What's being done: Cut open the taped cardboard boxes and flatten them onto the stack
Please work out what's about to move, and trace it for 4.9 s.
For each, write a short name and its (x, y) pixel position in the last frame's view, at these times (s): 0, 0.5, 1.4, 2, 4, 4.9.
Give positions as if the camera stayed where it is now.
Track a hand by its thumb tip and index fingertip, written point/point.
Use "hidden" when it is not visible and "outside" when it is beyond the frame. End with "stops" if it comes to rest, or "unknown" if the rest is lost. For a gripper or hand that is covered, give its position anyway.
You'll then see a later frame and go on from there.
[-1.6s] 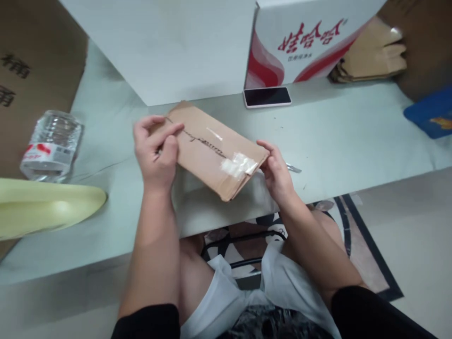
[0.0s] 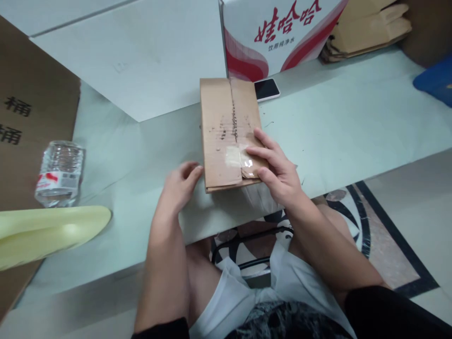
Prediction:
small brown cardboard box: (230, 134) (213, 138) (217, 141) (221, 141) (205, 141) (224, 201)
white utility knife: (290, 164) (290, 164) (333, 177) (280, 189) (356, 171) (258, 135)
right hand: (255, 171)/(241, 154) (256, 159)/(240, 151) (275, 163)/(262, 148) (253, 171)/(251, 169) (322, 149)/(326, 149) (294, 172)/(258, 169)

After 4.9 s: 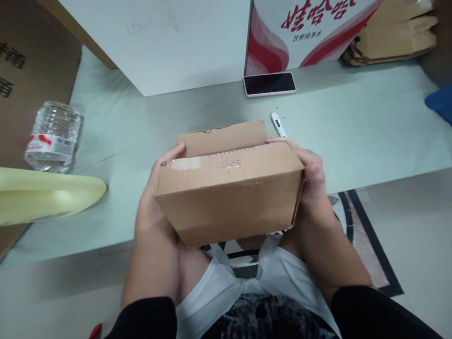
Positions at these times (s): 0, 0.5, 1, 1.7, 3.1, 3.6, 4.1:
small brown cardboard box: (230, 186) (242, 177) (237, 187) (227, 188) hidden (227, 146) (197, 150)
left hand: (177, 142)/(199, 153) (177, 128)/(205, 145) (189, 162)/(207, 153) (176, 153)/(186, 145) unknown
right hand: (309, 164)/(268, 159) (317, 157)/(286, 143) (296, 153)/(291, 132) (289, 146)/(293, 129) (294, 145)/(289, 143) (228, 186)/(230, 182) (268, 166)/(266, 166)

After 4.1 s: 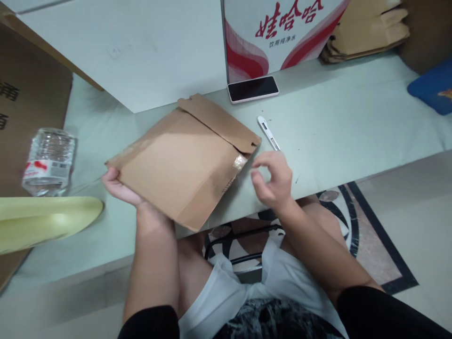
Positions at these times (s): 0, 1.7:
small brown cardboard box: (185, 162) outside
left hand: (113, 163)/(128, 161) (149, 147)/(188, 146)
right hand: (254, 172)/(252, 172) outside

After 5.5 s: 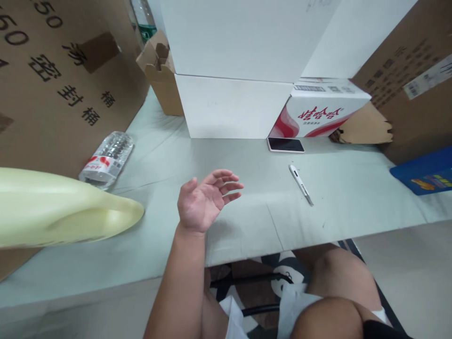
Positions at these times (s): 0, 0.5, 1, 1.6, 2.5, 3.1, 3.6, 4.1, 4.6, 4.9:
small brown cardboard box: (162, 80) (162, 80) (162, 80) (162, 80) (231, 216) (251, 170) (253, 181) (235, 168) (276, 156) (277, 159)
left hand: (196, 175)/(228, 176) (194, 176)/(228, 175) (184, 175)/(218, 173) (155, 171)/(180, 171) (165, 157)/(189, 149) (225, 161)/(222, 159) (236, 162)/(233, 156) (211, 159)/(214, 151) (256, 178)/(254, 190) (251, 174)/(245, 175)

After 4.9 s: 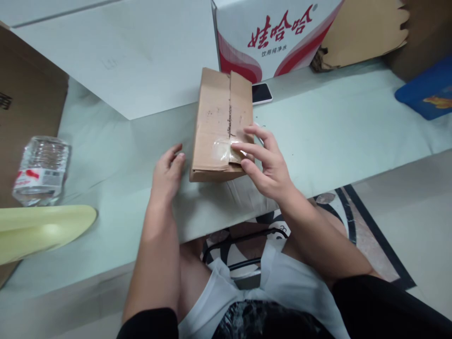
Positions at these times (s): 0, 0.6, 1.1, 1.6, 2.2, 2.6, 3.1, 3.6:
small brown cardboard box: (222, 124) (216, 135) (205, 139) (210, 141) stops
white utility knife: (239, 154) (239, 154) (239, 154) (263, 140) (319, 147) (296, 185) (295, 184) (300, 179)
left hand: (186, 153)/(190, 154) (190, 153)/(205, 148) unknown
right hand: (242, 163)/(229, 148) (234, 180)/(225, 152) (229, 182)/(217, 166) (266, 147)/(268, 135) (285, 130)/(286, 131) (234, 158)/(233, 161) (237, 161)/(235, 167) (236, 161)/(239, 171)

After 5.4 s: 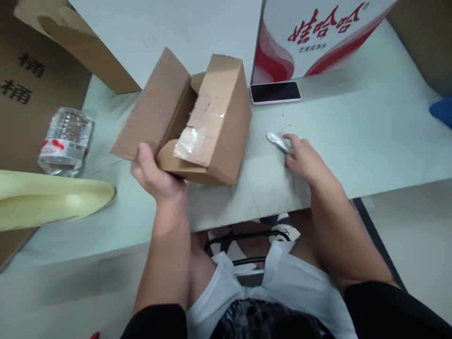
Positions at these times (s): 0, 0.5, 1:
small brown cardboard box: (194, 121) (227, 189) (234, 193)
right hand: (286, 158)/(282, 138) (294, 168)/(267, 156) (287, 167)/(269, 167)

